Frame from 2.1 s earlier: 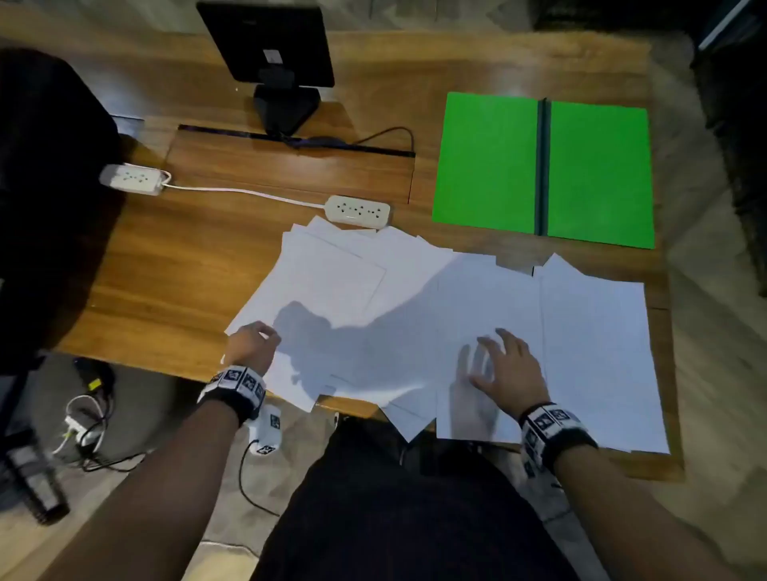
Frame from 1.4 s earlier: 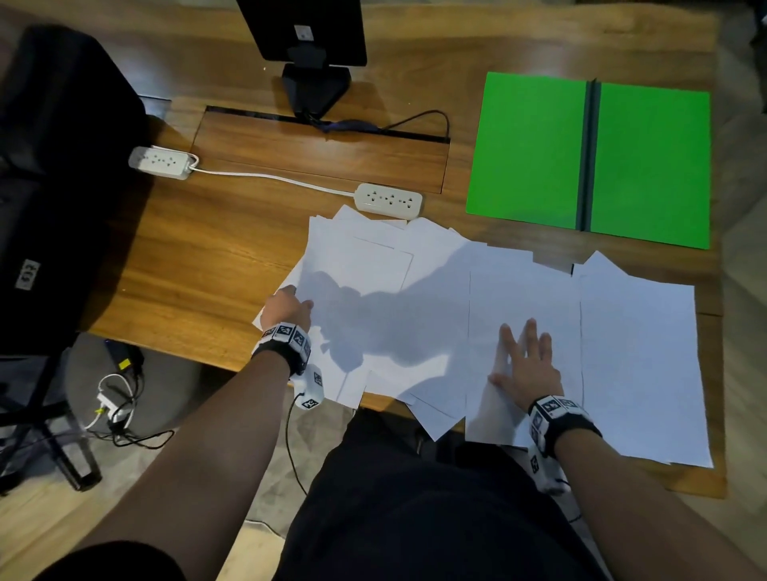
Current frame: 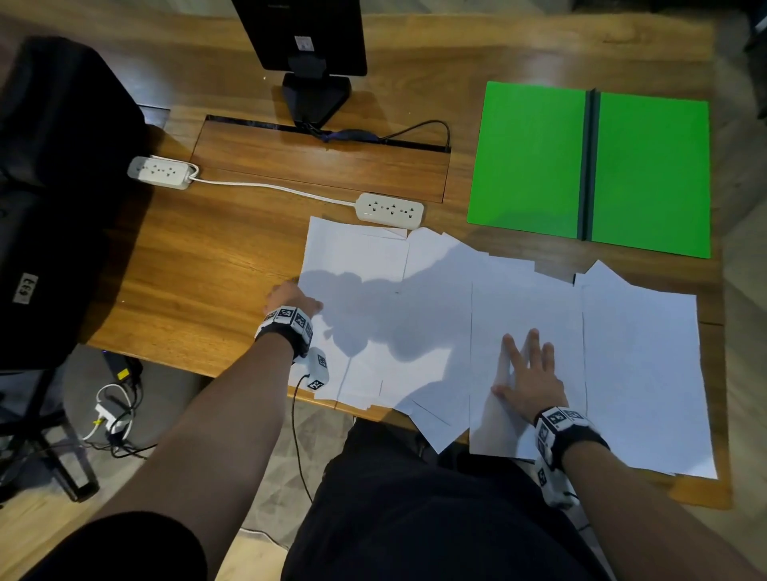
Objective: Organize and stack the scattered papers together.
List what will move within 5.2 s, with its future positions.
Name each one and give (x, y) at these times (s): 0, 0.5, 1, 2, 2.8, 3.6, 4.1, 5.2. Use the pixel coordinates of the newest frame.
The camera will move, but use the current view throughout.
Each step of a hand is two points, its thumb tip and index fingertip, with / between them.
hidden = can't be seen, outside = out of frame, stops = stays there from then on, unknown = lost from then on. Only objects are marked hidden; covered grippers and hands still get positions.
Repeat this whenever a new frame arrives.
white paper sheets: (497, 345) (502, 346) (528, 352) (478, 344) (460, 339) (469, 336) (467, 339) (429, 331)
left hand: (321, 307)/(297, 298) (320, 318)/(301, 304) (355, 325)/(347, 313) (316, 319)/(297, 323) (316, 323)/(301, 325) (320, 323)/(304, 323) (322, 321)/(308, 324) (281, 293)/(300, 315)
right hand: (496, 387)/(511, 337) (496, 388)/(510, 337) (497, 387)/(510, 337) (566, 357)/(599, 339) (608, 374)/(672, 383) (709, 338)/(710, 332) (600, 347)/(597, 346) (453, 326)/(451, 301)

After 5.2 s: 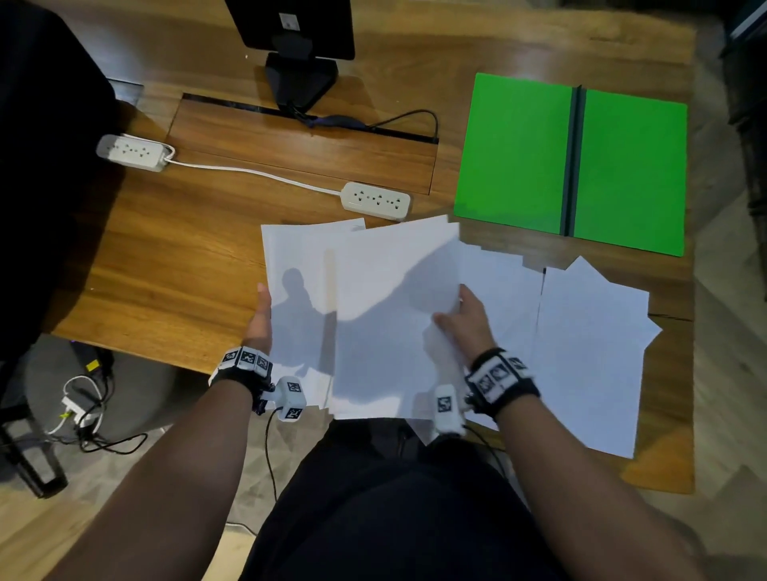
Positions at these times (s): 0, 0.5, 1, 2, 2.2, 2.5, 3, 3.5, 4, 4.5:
white paper sheets: (413, 323) (431, 323) (428, 320) (427, 322) (424, 323) (426, 323) (428, 323) (429, 322) (431, 315) (425, 315)
left hand: (263, 282)/(282, 306) (303, 322)/(289, 316) (303, 319)/(292, 316) (304, 320)/(287, 314) (303, 318)/(287, 314) (302, 319)/(292, 314) stops
right hand: (438, 319)/(436, 294) (455, 323)/(488, 323) (443, 314)/(468, 320) (460, 327)/(463, 324) (448, 329)/(460, 323) (458, 319)/(463, 321) (464, 322)/(472, 321) (456, 321)/(497, 305) (513, 321)/(510, 299) (565, 279)/(557, 248)

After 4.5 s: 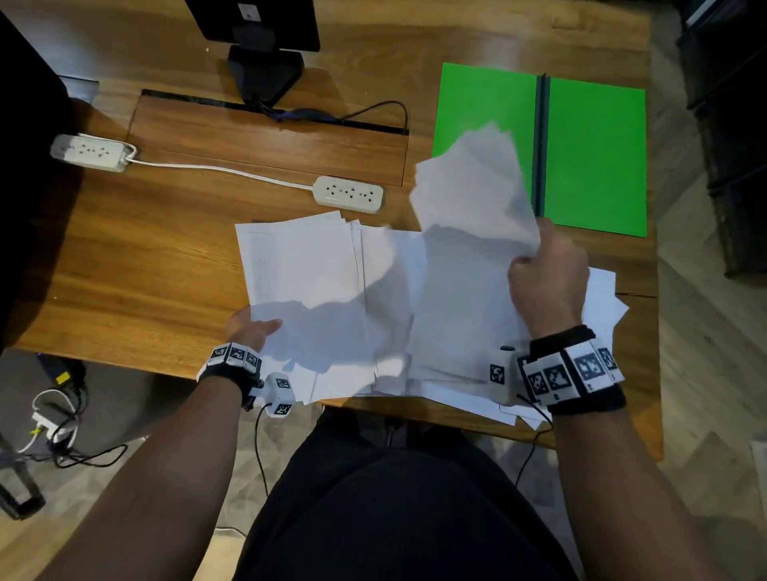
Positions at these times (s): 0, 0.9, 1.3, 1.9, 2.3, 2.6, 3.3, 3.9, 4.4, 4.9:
white paper sheets: (401, 305) (385, 312) (391, 313) (408, 317) (407, 318) (406, 319) (413, 307) (356, 315) (368, 313) (352, 308)
left hand: (283, 321)/(275, 313) (285, 318)/(272, 314) (284, 319)/(270, 315) (284, 318)/(271, 313) (284, 317)/(271, 311) (285, 318)/(271, 310) (287, 313)/(277, 313) (254, 280)/(272, 309) (283, 314)/(268, 314) (282, 310)/(271, 311)
right hand: (533, 262)/(524, 232) (403, 300)/(424, 291) (402, 306)/(404, 311) (573, 356)/(573, 351) (567, 352)/(583, 350) (532, 334)/(562, 351) (583, 300)/(596, 283) (371, 302)/(375, 283) (498, 333)/(545, 346) (435, 325)/(474, 322)

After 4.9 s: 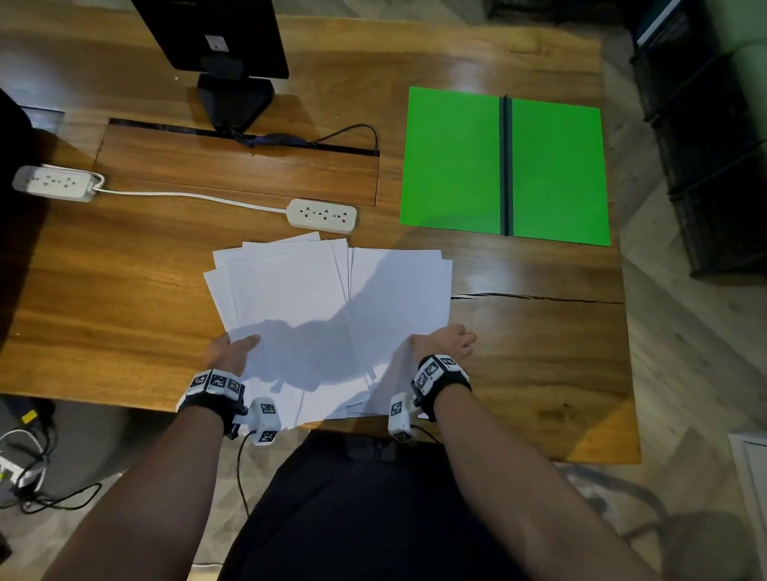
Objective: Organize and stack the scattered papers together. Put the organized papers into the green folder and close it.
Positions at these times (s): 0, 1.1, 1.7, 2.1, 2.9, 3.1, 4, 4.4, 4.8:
white paper sheets: (330, 329) (362, 327) (336, 323) (338, 332) (341, 325) (330, 336) (416, 285) (442, 281) (435, 285)
left hand: (259, 335)/(247, 336) (281, 342)/(268, 342) (251, 313)/(258, 334) (293, 344)/(282, 337) (248, 310)/(284, 338) (278, 309)/(290, 341) (364, 312)/(352, 278) (389, 302)/(376, 263) (378, 304)/(371, 281)
right hand: (413, 341)/(452, 337) (490, 322)/(496, 306) (380, 321)/(387, 302) (415, 327)/(429, 326) (400, 292)/(401, 288) (378, 323)/(394, 311) (471, 298)/(474, 275) (470, 311)/(483, 274) (456, 305)/(469, 284)

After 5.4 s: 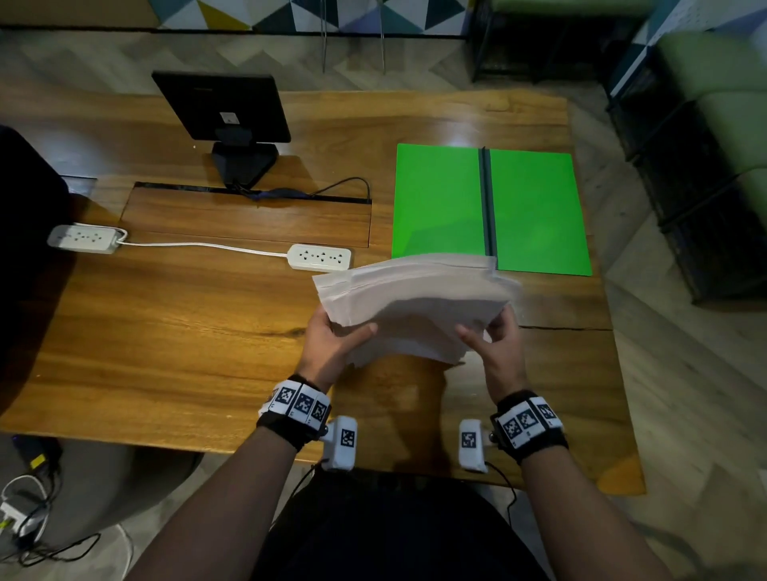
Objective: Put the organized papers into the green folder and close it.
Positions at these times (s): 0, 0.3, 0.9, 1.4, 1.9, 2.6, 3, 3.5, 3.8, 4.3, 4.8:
white paper sheets: (415, 305) (417, 319) (422, 325) (429, 331) (429, 331) (435, 319) (428, 322) (431, 311) (431, 319) (427, 330) (423, 327)
left hand: (375, 329)/(355, 297) (371, 324)/(352, 294) (374, 330)/(361, 303) (392, 334)/(361, 281) (390, 358)/(360, 292) (393, 352)/(378, 318) (390, 356)/(377, 323) (394, 352)/(374, 319) (395, 357)/(374, 317) (386, 345)/(369, 314) (384, 334)/(374, 313)
right hand: (454, 332)/(476, 301) (453, 331)/(477, 303) (470, 326)/(483, 303) (496, 308)/(508, 291) (514, 299)/(510, 290) (448, 359)/(472, 333) (435, 365)/(455, 335) (445, 355)/(468, 322) (449, 350)/(470, 319) (453, 343)/(474, 308) (444, 340)/(473, 320)

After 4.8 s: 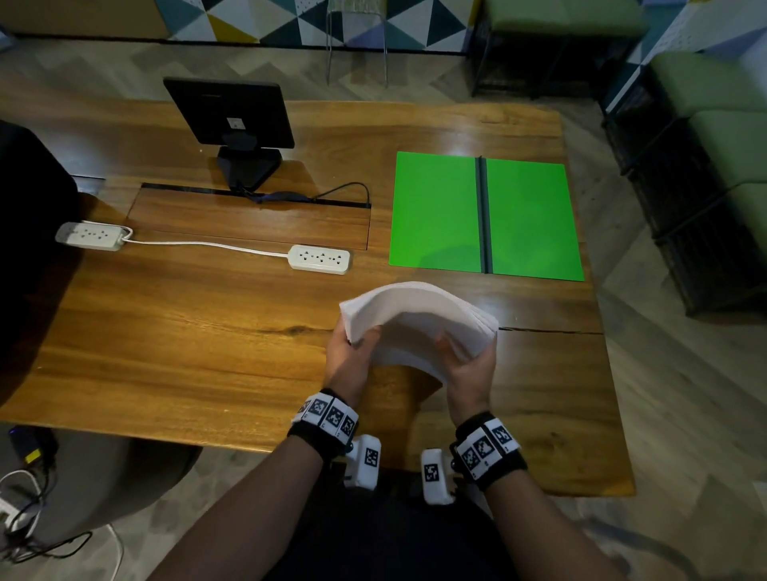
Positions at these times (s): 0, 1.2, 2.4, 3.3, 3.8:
white paper sheets: (417, 323) (418, 312) (544, 213) (525, 223) (526, 223)
green folder: (484, 214) (484, 214) (484, 214) (498, 209) (508, 199)
left hand: (379, 328)/(370, 309) (379, 329)/(375, 316) (409, 282)/(409, 280) (427, 262)/(383, 254) (419, 234)/(414, 226)
right hand: (437, 335)/(465, 316) (451, 326)/(460, 304) (576, 259)/(576, 242) (567, 253)/(565, 246) (557, 255)/(577, 249)

